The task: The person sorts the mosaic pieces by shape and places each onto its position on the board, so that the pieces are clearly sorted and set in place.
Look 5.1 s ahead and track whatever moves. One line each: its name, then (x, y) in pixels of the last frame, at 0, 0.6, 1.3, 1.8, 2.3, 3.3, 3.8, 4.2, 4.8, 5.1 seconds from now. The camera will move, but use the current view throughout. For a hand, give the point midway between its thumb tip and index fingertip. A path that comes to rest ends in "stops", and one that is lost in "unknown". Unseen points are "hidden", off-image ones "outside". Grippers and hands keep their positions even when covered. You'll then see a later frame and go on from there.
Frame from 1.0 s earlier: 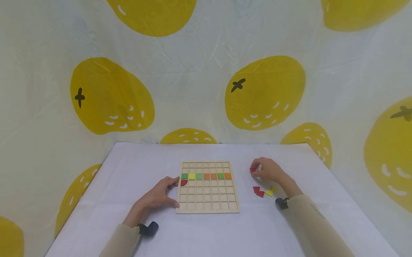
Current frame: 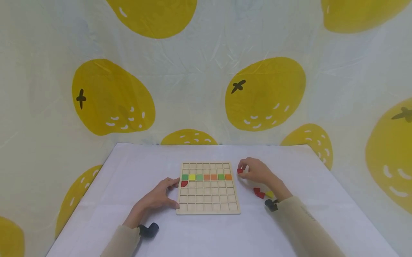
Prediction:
red quarter-circle mosaic piece: (240, 171) (229, 173) (217, 174) (205, 176) (195, 180) (193, 183) stops
right hand: (243, 174) (232, 176) (219, 178) (206, 179) (196, 184) stops

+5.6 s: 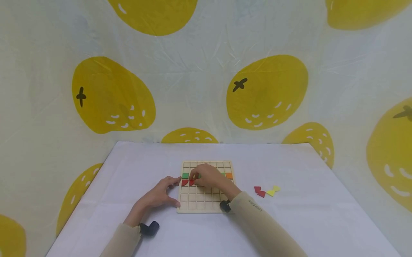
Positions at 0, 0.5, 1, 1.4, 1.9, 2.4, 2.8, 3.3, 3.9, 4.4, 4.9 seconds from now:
right hand: (195, 182) (196, 183) (202, 179) (215, 179) (231, 179) (249, 178) (263, 181) (262, 188) stops

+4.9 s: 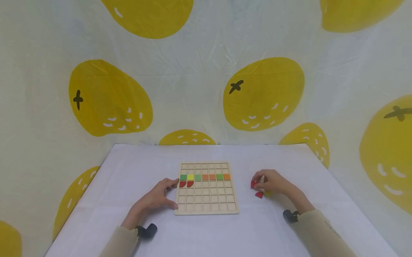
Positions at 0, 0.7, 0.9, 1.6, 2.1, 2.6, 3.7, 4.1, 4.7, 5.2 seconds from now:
red quarter-circle mosaic piece: (254, 184) (249, 180) (246, 180) (235, 180) (228, 179) (218, 181) (205, 182) (202, 184) (200, 183) (198, 183)
right hand: (257, 186) (253, 182) (250, 181) (238, 182) (231, 181) (222, 184) (207, 184) (205, 185) (203, 185) (201, 184)

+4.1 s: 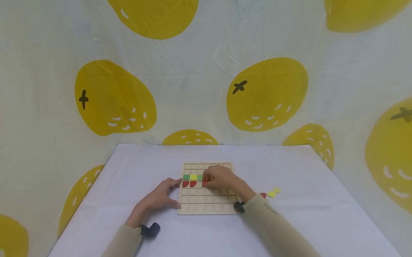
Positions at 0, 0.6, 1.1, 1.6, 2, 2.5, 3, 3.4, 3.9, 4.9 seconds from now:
right hand: (208, 185) (205, 185) (204, 184) (203, 184) (204, 184) (203, 183) (203, 184) (203, 184) (207, 182) (241, 180)

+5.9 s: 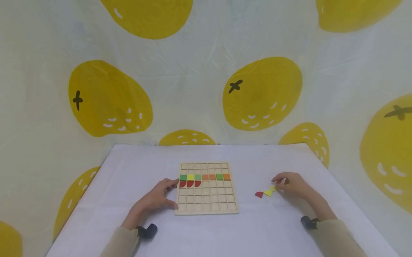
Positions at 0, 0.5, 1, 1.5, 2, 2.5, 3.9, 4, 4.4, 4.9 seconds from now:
yellow quarter-circle mosaic piece: (273, 188) (273, 188) (272, 186) (268, 183) (260, 181) (250, 181) (225, 179) (223, 179) (219, 180) (213, 181)
right hand: (278, 186) (277, 189) (277, 189) (272, 185) (263, 183) (253, 182) (229, 181) (227, 182) (221, 182) (217, 184)

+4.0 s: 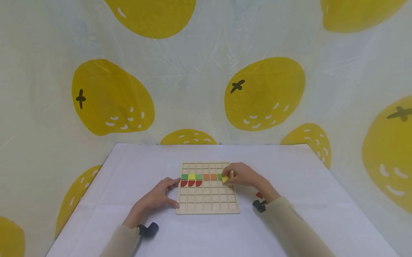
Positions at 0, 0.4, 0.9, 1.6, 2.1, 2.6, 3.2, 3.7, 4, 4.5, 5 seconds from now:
yellow quarter-circle mosaic piece: (225, 179) (220, 180) (214, 181) (211, 182) (209, 182) (208, 183) stops
right hand: (228, 182) (223, 182) (218, 183) (214, 184) (214, 184) (211, 184) stops

